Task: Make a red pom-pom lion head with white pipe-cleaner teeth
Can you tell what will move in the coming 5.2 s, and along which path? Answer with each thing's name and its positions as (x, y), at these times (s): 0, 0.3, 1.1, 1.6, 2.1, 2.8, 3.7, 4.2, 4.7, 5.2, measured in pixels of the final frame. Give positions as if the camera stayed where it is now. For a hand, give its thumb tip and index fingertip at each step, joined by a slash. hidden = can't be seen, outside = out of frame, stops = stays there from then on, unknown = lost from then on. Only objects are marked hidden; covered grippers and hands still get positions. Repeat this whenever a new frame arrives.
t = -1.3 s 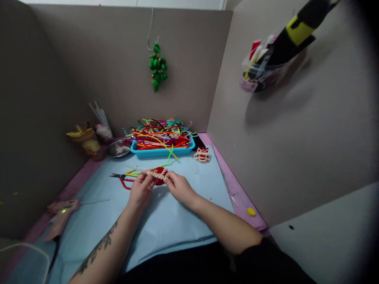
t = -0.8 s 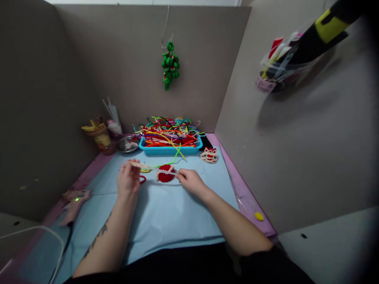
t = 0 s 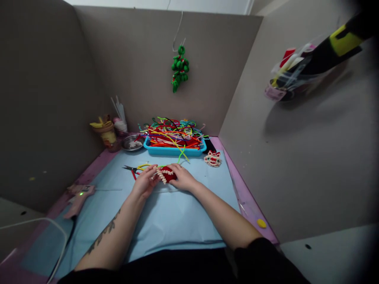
red disc with white zigzag trim: (168, 174) (169, 176) (176, 168) (175, 170) (175, 170) (173, 171) (168, 166) (164, 163) (168, 163) (168, 164)
white zigzag pipe-cleaner strip: (161, 176) (158, 177) (168, 182) (165, 181) (165, 181) (163, 180) (162, 173) (163, 172) (164, 172) (166, 172)
left hand: (156, 168)/(156, 166) (155, 168)/(156, 166) (166, 172)/(166, 170) stops
right hand: (171, 182)/(167, 167) (168, 185)/(169, 169) (175, 172)/(182, 160) (172, 176)/(180, 161) (172, 177)/(177, 163) (171, 178)/(174, 164) (166, 182)/(167, 174) (170, 177)/(168, 175) (176, 171)/(177, 170) (176, 173)/(178, 167)

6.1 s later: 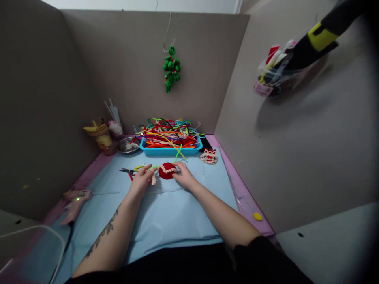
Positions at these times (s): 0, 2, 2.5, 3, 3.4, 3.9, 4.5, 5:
white zigzag pipe-cleaner strip: hidden (159, 176) (165, 177) (169, 176) (169, 173) stops
right hand: (175, 175)/(171, 165) (162, 185)/(160, 186) (171, 180)/(169, 181) (175, 173)/(174, 172) (175, 172)/(174, 172) (180, 170)/(178, 166) (176, 171)/(175, 171) (178, 168)/(176, 166)

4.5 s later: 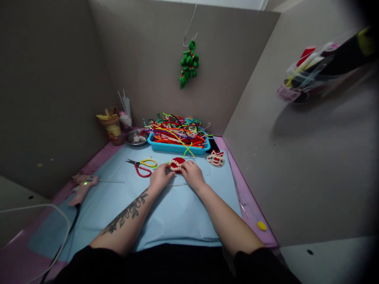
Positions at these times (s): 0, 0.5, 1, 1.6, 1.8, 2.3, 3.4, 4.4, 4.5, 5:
white zigzag pipe-cleaner strip: (175, 169) (176, 167) (175, 167) (176, 167) (176, 167) (172, 174) (158, 168) (153, 170) (151, 169) (166, 167)
long white pipe cleaner: hidden hidden hidden hidden hidden hidden hidden (168, 98) (172, 92) (192, 147)
left hand: (174, 172)/(170, 168) (169, 173)/(171, 167) (166, 173)/(169, 167) (166, 172)/(169, 167) (165, 172)/(169, 167) (163, 172)/(166, 169) (163, 162)/(163, 164) (153, 159)/(156, 159) (153, 158)/(155, 157) (170, 157)/(170, 155)
right hand: (181, 168)/(180, 168) (183, 165)/(181, 164) (182, 165)/(181, 164) (183, 166)/(182, 162) (183, 166)/(182, 165) (180, 175)/(178, 175) (161, 135)/(160, 136) (180, 77)/(178, 75) (188, 65)/(184, 61) (193, 150)/(188, 149)

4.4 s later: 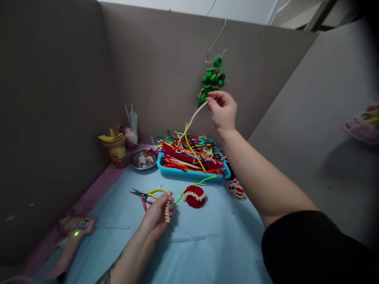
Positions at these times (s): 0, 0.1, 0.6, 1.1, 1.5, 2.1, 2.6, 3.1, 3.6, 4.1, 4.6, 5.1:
white zigzag pipe-cleaner strip: (168, 210) (166, 209) (190, 215) (208, 212) (208, 216) (208, 214) (208, 212) (207, 215) (207, 217) (214, 245) (211, 239) (215, 237)
long white pipe cleaner: (191, 120) (201, 115) (229, 191) (264, 246) (260, 243) (258, 240) (260, 244) (259, 249) (260, 250) (260, 246) (256, 240) (256, 239)
left hand: (168, 193)/(171, 194) (168, 192)/(170, 191) (198, 203)/(193, 193) (215, 216)/(209, 209) (213, 223)/(213, 214) (213, 222)/(213, 220) (213, 217)/(208, 213) (211, 219)/(208, 214) (213, 220)/(209, 216) (215, 223)/(208, 219) (214, 221)/(208, 214) (216, 222)/(210, 213)
right hand: (210, 97)/(206, 94) (230, 86)/(223, 80) (232, 196)/(223, 193) (220, 216)/(214, 214) (215, 217)/(212, 221) (217, 219)/(214, 224) (220, 216)/(211, 207) (213, 216)/(210, 214) (215, 216)/(212, 218) (215, 228)/(212, 230) (216, 219)/(214, 222) (216, 216)/(213, 220)

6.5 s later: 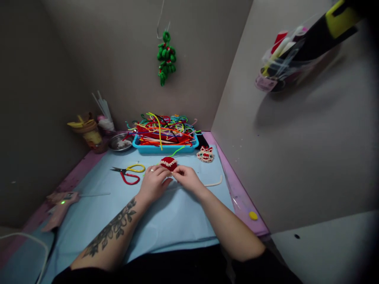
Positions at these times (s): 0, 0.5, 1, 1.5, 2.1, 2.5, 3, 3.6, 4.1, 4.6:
white zigzag pipe-cleaner strip: (167, 179) hidden hidden hidden (159, 190) (168, 177) (168, 177) (167, 179) (162, 174) (157, 168)
long white pipe cleaner: (205, 185) (207, 187) (209, 188) (210, 188) (199, 175) (201, 177) (202, 177) (203, 180) (201, 182) (190, 198)
left hand: (170, 178)/(172, 175) (171, 177)/(171, 177) (172, 179)/(173, 179) (173, 180)/(173, 181) (170, 178)/(171, 185) (172, 176)/(172, 177) (171, 177)/(171, 178) (171, 177)/(172, 174) (170, 174)/(170, 175) (166, 178)/(173, 181)
right hand: (173, 174)/(174, 176) (173, 174)/(174, 177) (174, 177)/(177, 178) (175, 178)/(175, 180) (174, 177)/(174, 182) (176, 171)/(175, 173) (174, 174)/(171, 173) (173, 174)/(172, 173) (175, 172)/(174, 174) (173, 182)/(174, 185)

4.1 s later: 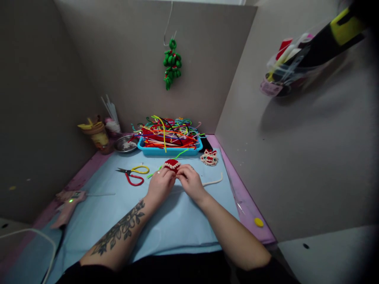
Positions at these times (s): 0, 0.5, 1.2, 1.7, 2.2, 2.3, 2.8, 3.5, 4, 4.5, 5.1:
white zigzag pipe-cleaner strip: (166, 176) (161, 170) (167, 191) (165, 165) (167, 176) (168, 178) (165, 160) hidden hidden (167, 176) (168, 168)
long white pipe cleaner: (205, 185) (194, 201) (200, 172) (212, 194) (217, 192) (211, 185) (211, 185) (207, 180) (205, 186) (205, 174) (199, 173)
left hand: (174, 176)/(174, 177) (170, 180)/(176, 183) (172, 187)/(170, 188) (170, 180)/(176, 181) (171, 175)/(175, 177) (172, 179)/(173, 181) (168, 177)/(175, 178) (167, 178)/(170, 180) (169, 179)/(172, 181) (169, 185)/(170, 168) (162, 173)/(163, 173)
right hand: (179, 174)/(178, 176) (177, 184)/(177, 187) (175, 182)/(172, 182) (177, 182)/(177, 184) (178, 180)/(178, 184) (177, 181)/(176, 184) (174, 181)/(177, 183) (173, 182)/(173, 183) (175, 182)/(174, 185) (177, 179)/(175, 179) (168, 189)/(168, 186)

